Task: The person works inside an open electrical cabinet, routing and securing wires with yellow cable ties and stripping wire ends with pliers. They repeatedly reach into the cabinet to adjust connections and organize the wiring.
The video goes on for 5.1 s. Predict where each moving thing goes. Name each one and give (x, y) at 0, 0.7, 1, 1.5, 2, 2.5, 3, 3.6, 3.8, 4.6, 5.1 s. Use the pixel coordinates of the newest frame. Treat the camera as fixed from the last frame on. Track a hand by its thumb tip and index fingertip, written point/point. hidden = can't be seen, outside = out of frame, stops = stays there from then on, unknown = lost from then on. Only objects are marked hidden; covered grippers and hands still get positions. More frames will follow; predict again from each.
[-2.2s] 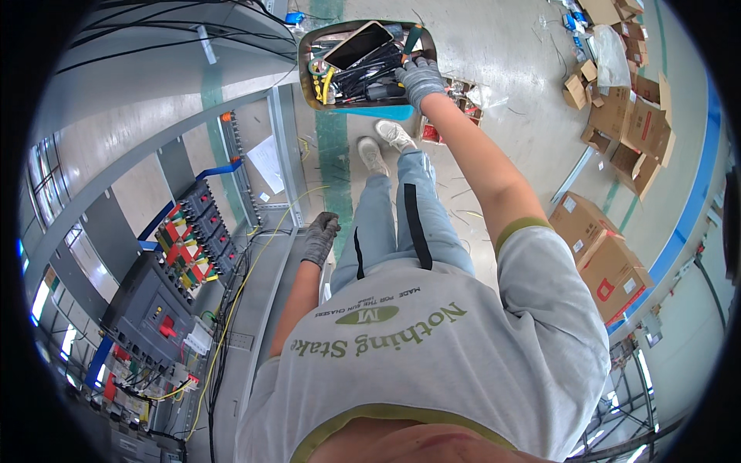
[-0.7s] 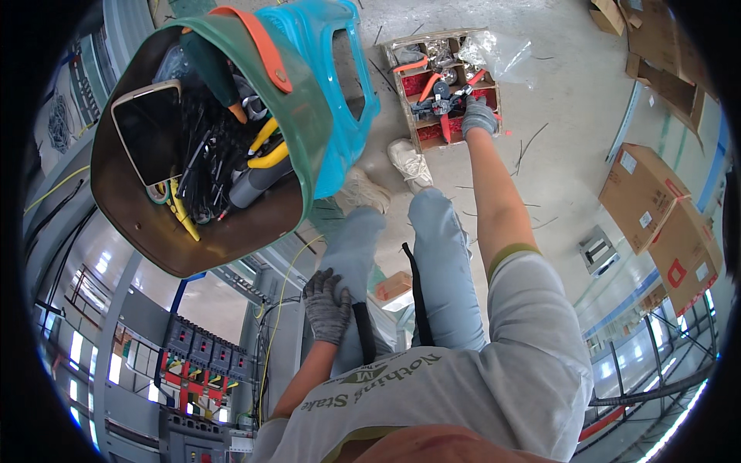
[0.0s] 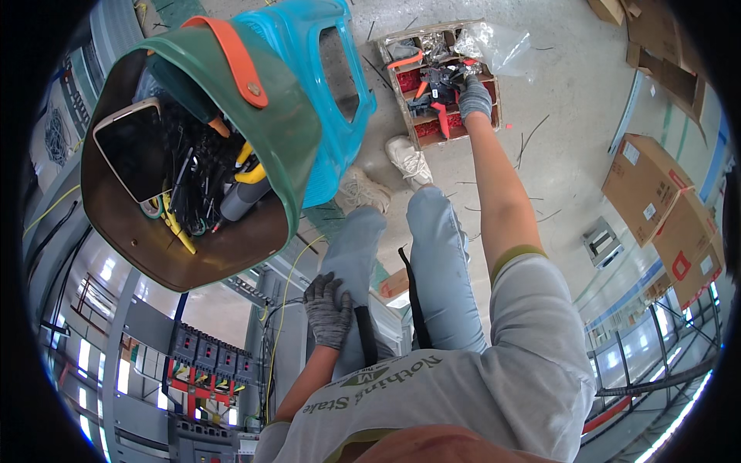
orange-handled wire stripper: (433, 81) (433, 70) (471, 190) outside hidden outside outside outside outside outside outside
left hand: (347, 296)/(339, 283) (349, 292)/(342, 280) (368, 290)/(361, 275) outside outside outside outside outside outside outside outside
right hand: (464, 89)/(466, 81) (437, 65)/(440, 62) (469, 178)/(469, 170) outside outside outside outside outside outside outside outside

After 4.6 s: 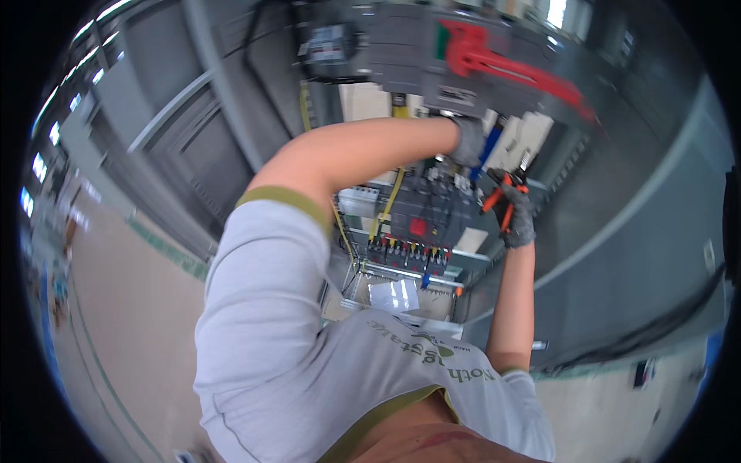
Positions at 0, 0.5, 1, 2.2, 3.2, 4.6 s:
orange-handled wire stripper: (513, 185) (521, 189) (536, 178) (524, 185) (517, 187) (543, 200)
left hand: (472, 167)/(464, 154) (472, 147)/(483, 149) (502, 160)/(510, 152) (516, 157)/(519, 155) (511, 167)/(514, 162) (521, 167)/(526, 167)
right hand: (507, 188)/(500, 174) (509, 190)/(502, 174) (534, 182)/(511, 163) (516, 198)/(535, 190) (511, 202)/(529, 191) (527, 199)/(524, 191)

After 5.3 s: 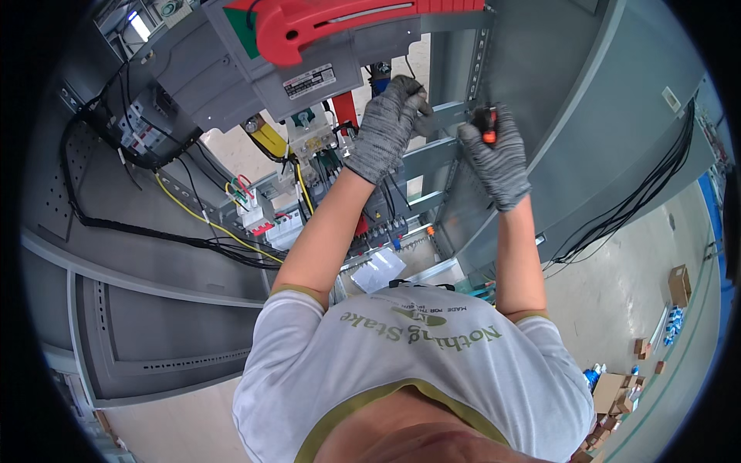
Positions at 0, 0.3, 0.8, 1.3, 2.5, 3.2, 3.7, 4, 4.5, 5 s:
orange-handled wire stripper: (489, 120) (456, 115) (433, 114) (434, 115) (435, 114) (460, 111) (487, 140) (451, 252) (452, 263) (409, 132)
thin black wire: (412, 74) (403, 78) stops
left hand: (422, 98)/(422, 98) (418, 100)/(418, 91) (409, 104)/(413, 94) (410, 105)/(412, 92) (412, 105)/(417, 94) (413, 120)/(414, 109) (408, 133)/(409, 110) (331, 154)/(338, 133) (341, 121)/(338, 113) (362, 112)/(364, 105)
right hand: (466, 126)/(482, 113) (458, 131)/(468, 112) (439, 130)/(450, 114) (438, 133)/(449, 113) (439, 132)/(450, 116) (428, 118)/(442, 96) (466, 150)/(472, 138) (442, 266)/(435, 261) (445, 276)/(436, 259) (409, 155)/(417, 117)

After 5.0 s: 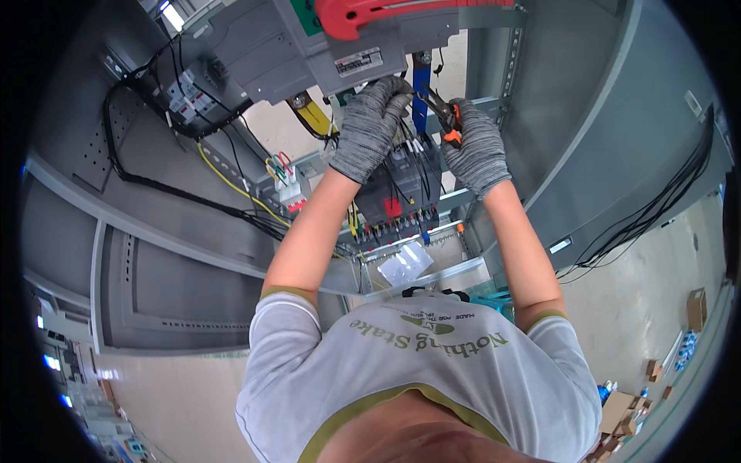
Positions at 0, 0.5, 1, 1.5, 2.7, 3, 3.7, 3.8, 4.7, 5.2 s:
orange-handled wire stripper: (447, 120) (433, 114) (431, 115) (432, 133) (470, 193) (463, 191) (391, 122) (389, 121) (389, 125) (427, 127)
left hand: (405, 97)/(406, 91) (399, 101)/(404, 90) (401, 102)/(404, 95) (402, 103)/(405, 97) (340, 137)/(327, 125) (320, 144)/(315, 139) (346, 116)/(348, 109) (350, 118)/(352, 110) (355, 118)/(357, 108) (352, 125)/(355, 115)
right hand: (446, 142)/(455, 107) (433, 136)/(448, 104) (430, 137)/(444, 110) (421, 146)/(415, 132) (443, 208)/(453, 180) (437, 204)/(448, 175) (400, 141)/(404, 114) (396, 140)/(401, 112) (393, 142)/(401, 114) (398, 143)/(406, 116)

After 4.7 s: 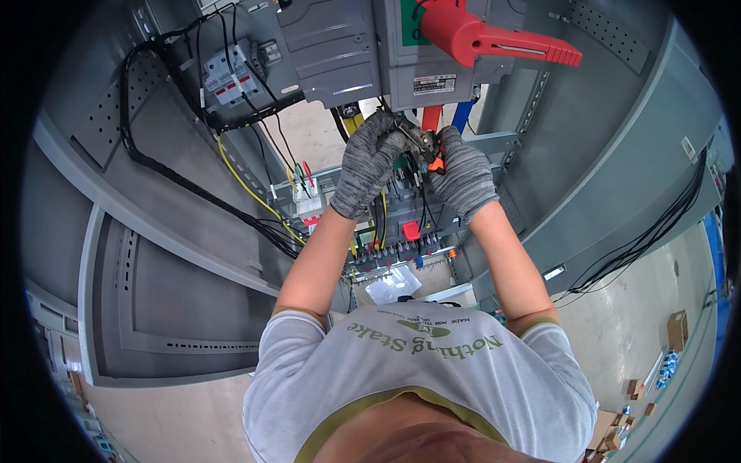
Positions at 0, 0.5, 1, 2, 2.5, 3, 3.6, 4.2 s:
orange-handled wire stripper: (428, 148) (475, 157) (445, 226) (481, 318) (512, 269) (503, 222) (498, 201) (498, 192)
black wires with white sleeves: hidden hidden hidden hidden hidden (487, 185) (489, 171) (481, 169)
left hand: (403, 136)/(405, 127) (403, 143)/(405, 133) (338, 201)/(336, 192) (314, 348)/(319, 352) (454, 196)/(476, 188) (486, 187)/(492, 179) (488, 178)/(491, 172) (486, 168)/(487, 162)
right hand: (431, 165)/(441, 139) (444, 168)/(456, 143) (419, 234)/(424, 216) (473, 335)/(462, 317) (494, 282)/(497, 261) (488, 234)/(510, 209) (491, 219)/(510, 198) (488, 212)/(510, 194)

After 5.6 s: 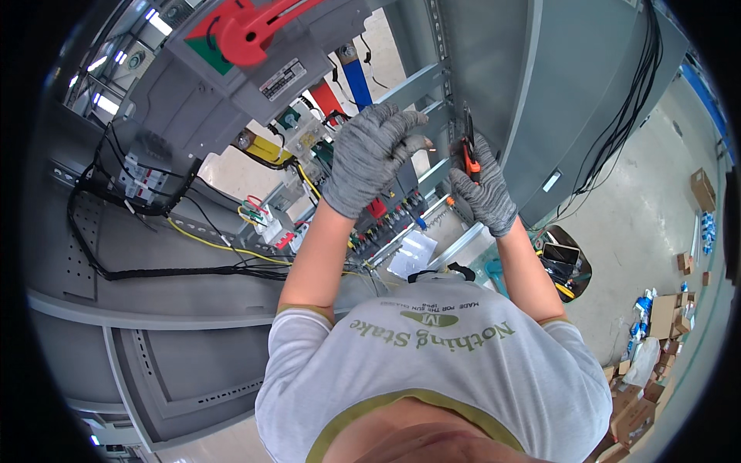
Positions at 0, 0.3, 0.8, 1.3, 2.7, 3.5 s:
orange-handled wire stripper: (469, 148) (455, 146) (439, 139) (437, 139) (432, 131) (432, 129)
black wires with white sleeves: (417, 135) (415, 126) (405, 126) (407, 126) (404, 146) (404, 147)
left hand: (422, 143)/(420, 119) (420, 128)/(417, 116) (406, 122)/(406, 116) (409, 124)/(406, 118) (396, 119)/(399, 112) (398, 118)/(402, 113)
right hand: (450, 174)/(454, 145) (451, 173)/(464, 139) (441, 163)/(454, 134) (436, 166)/(449, 140) (435, 156)/(447, 123) (439, 154)/(448, 123)

